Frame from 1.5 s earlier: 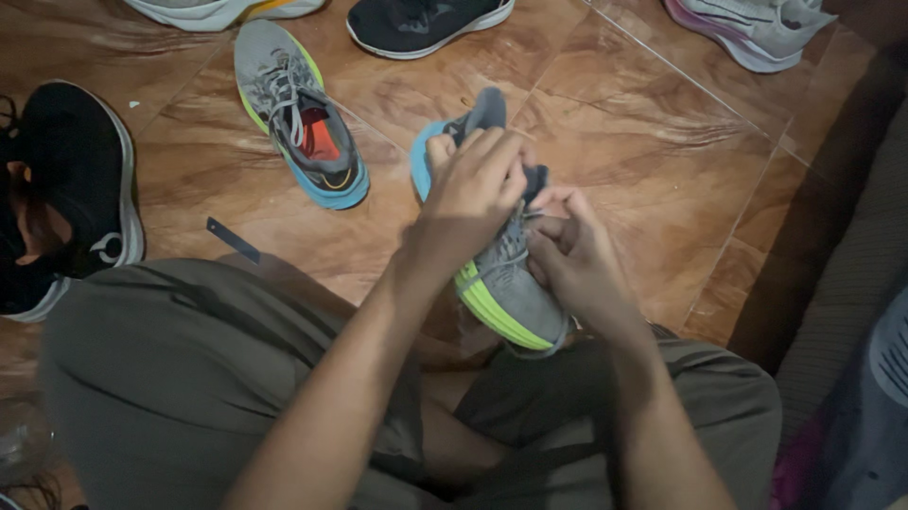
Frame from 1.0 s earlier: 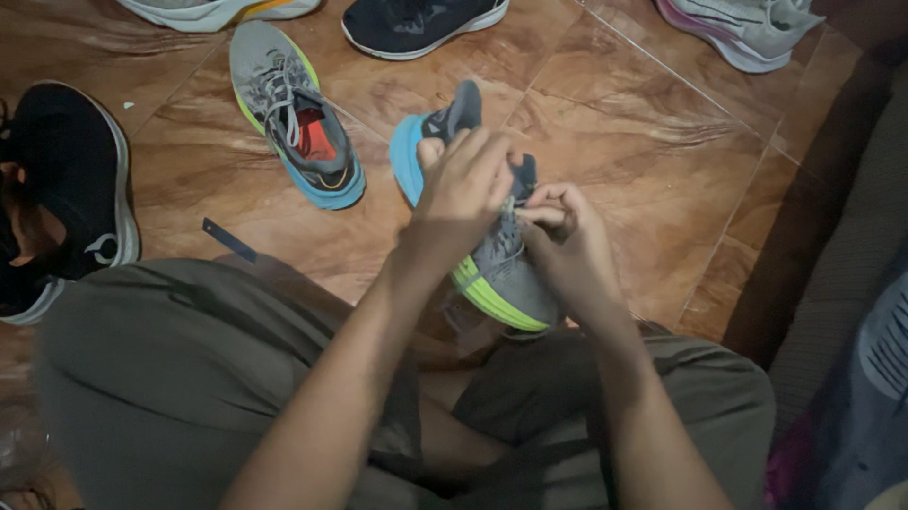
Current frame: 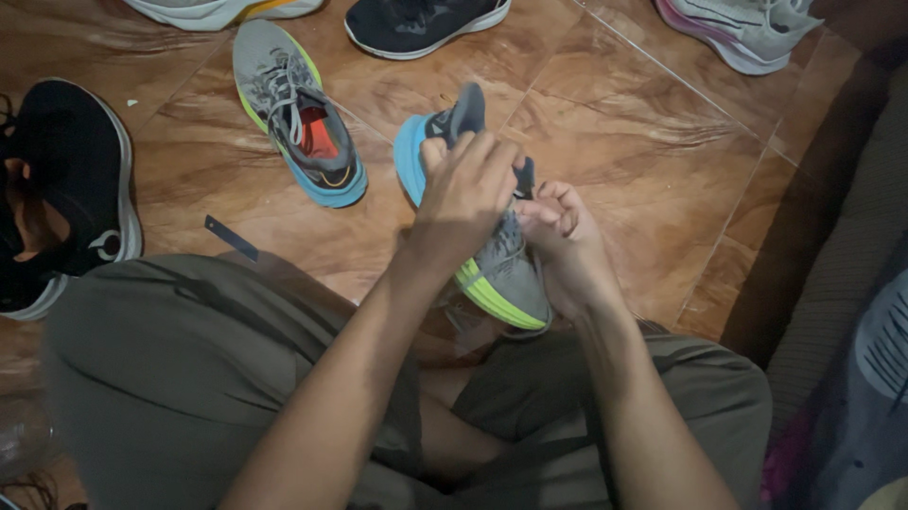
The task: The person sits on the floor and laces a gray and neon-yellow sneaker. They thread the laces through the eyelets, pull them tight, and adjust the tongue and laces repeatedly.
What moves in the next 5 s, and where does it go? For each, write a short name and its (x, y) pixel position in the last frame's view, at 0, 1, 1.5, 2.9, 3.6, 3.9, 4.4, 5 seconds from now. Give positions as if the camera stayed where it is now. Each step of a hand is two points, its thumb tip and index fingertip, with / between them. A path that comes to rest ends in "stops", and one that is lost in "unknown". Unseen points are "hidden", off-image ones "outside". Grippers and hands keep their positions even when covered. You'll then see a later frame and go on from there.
gray and neon-yellow sneaker: (477, 218) (484, 229) (461, 225) (455, 225) (440, 219) stops
gray shoelace: (508, 229) (502, 210) (502, 205) (512, 209) (588, 213) (608, 216) (526, 242) (482, 217)
left hand: (511, 174)/(518, 163) (479, 193)/(502, 184) (494, 222)/(480, 211) (482, 216)/(482, 185) (464, 210)/(472, 186) (461, 208)/(473, 190) (464, 207)/(471, 202) (471, 211)/(480, 195)
right hand: (522, 223)/(539, 195) (518, 208)/(524, 203) (519, 201)/(521, 198) (704, 187)/(691, 218) (827, 184)/(805, 222) (896, 208)/(866, 238) (689, 177)/(678, 205) (482, 219)/(479, 221)

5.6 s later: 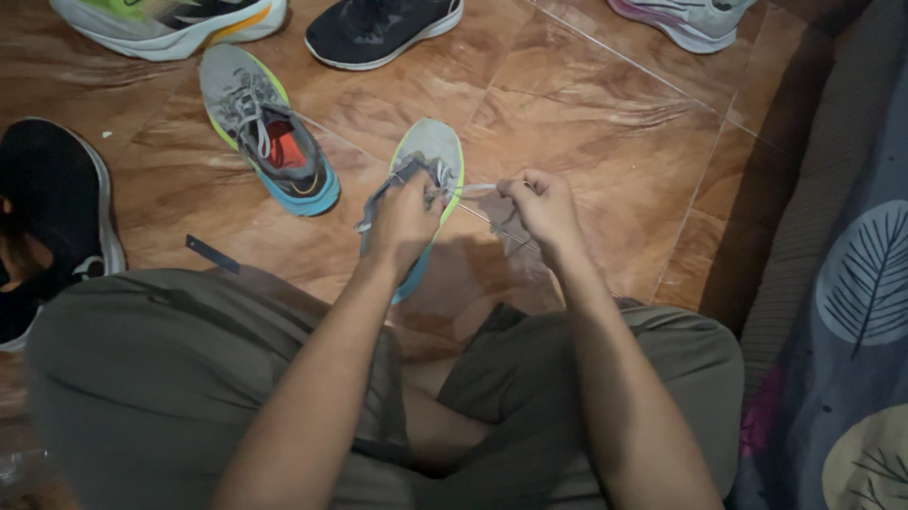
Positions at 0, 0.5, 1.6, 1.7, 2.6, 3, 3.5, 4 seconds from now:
gray and neon-yellow sneaker: (413, 208) (421, 203) (422, 203) (422, 202) (427, 201) (440, 216) stops
gray shoelace: (485, 190) (501, 194) (576, 175) (589, 170) (604, 169) (557, 212) (537, 198) (527, 206)
left hand: (443, 197)/(431, 188) (448, 202)/(437, 204) (447, 200)/(430, 207) (447, 199)/(426, 212) (427, 171)/(429, 185) (443, 186)/(445, 200) (430, 183)/(438, 182) (441, 184)/(441, 182)
right hand: (508, 185)/(503, 195) (528, 187)/(521, 200) (692, 153)/(691, 167) (721, 149)/(715, 165) (735, 141)/(737, 158) (683, 131)/(687, 155) (467, 228)/(481, 228) (473, 223)/(474, 223)

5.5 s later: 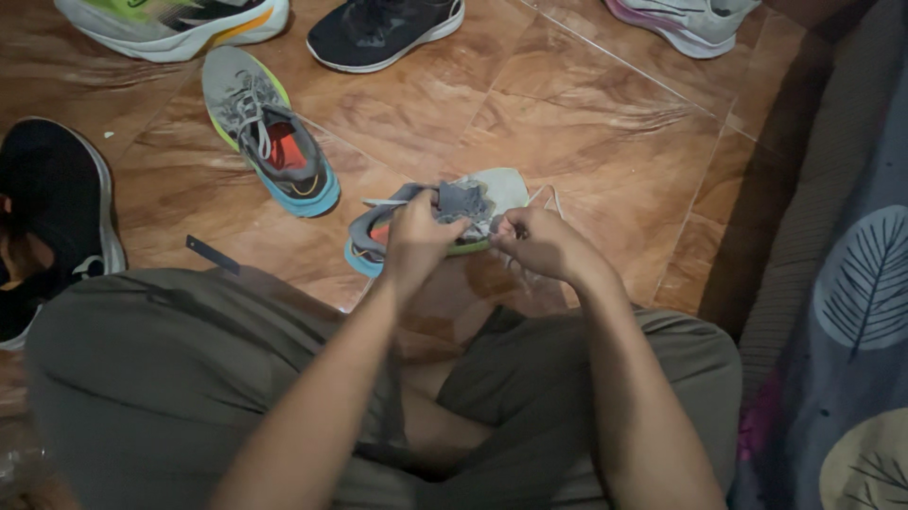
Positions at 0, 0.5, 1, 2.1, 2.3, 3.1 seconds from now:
gray and neon-yellow sneaker: (437, 220) (438, 223) (442, 221) (458, 230) (455, 229) (433, 216)
gray shoelace: (522, 234) (521, 238) (520, 239) (564, 222) (573, 191) (564, 237)
left hand: (467, 215)/(452, 202) (441, 199)/(429, 225) (441, 198)/(428, 226) (467, 196)/(455, 220) (465, 193)/(456, 225) (431, 178)/(433, 200)
right hand: (496, 243)/(507, 252) (509, 238)/(510, 243) (509, 251)/(513, 263) (625, 159)/(613, 148) (664, 136)/(667, 123) (616, 246)/(616, 234)

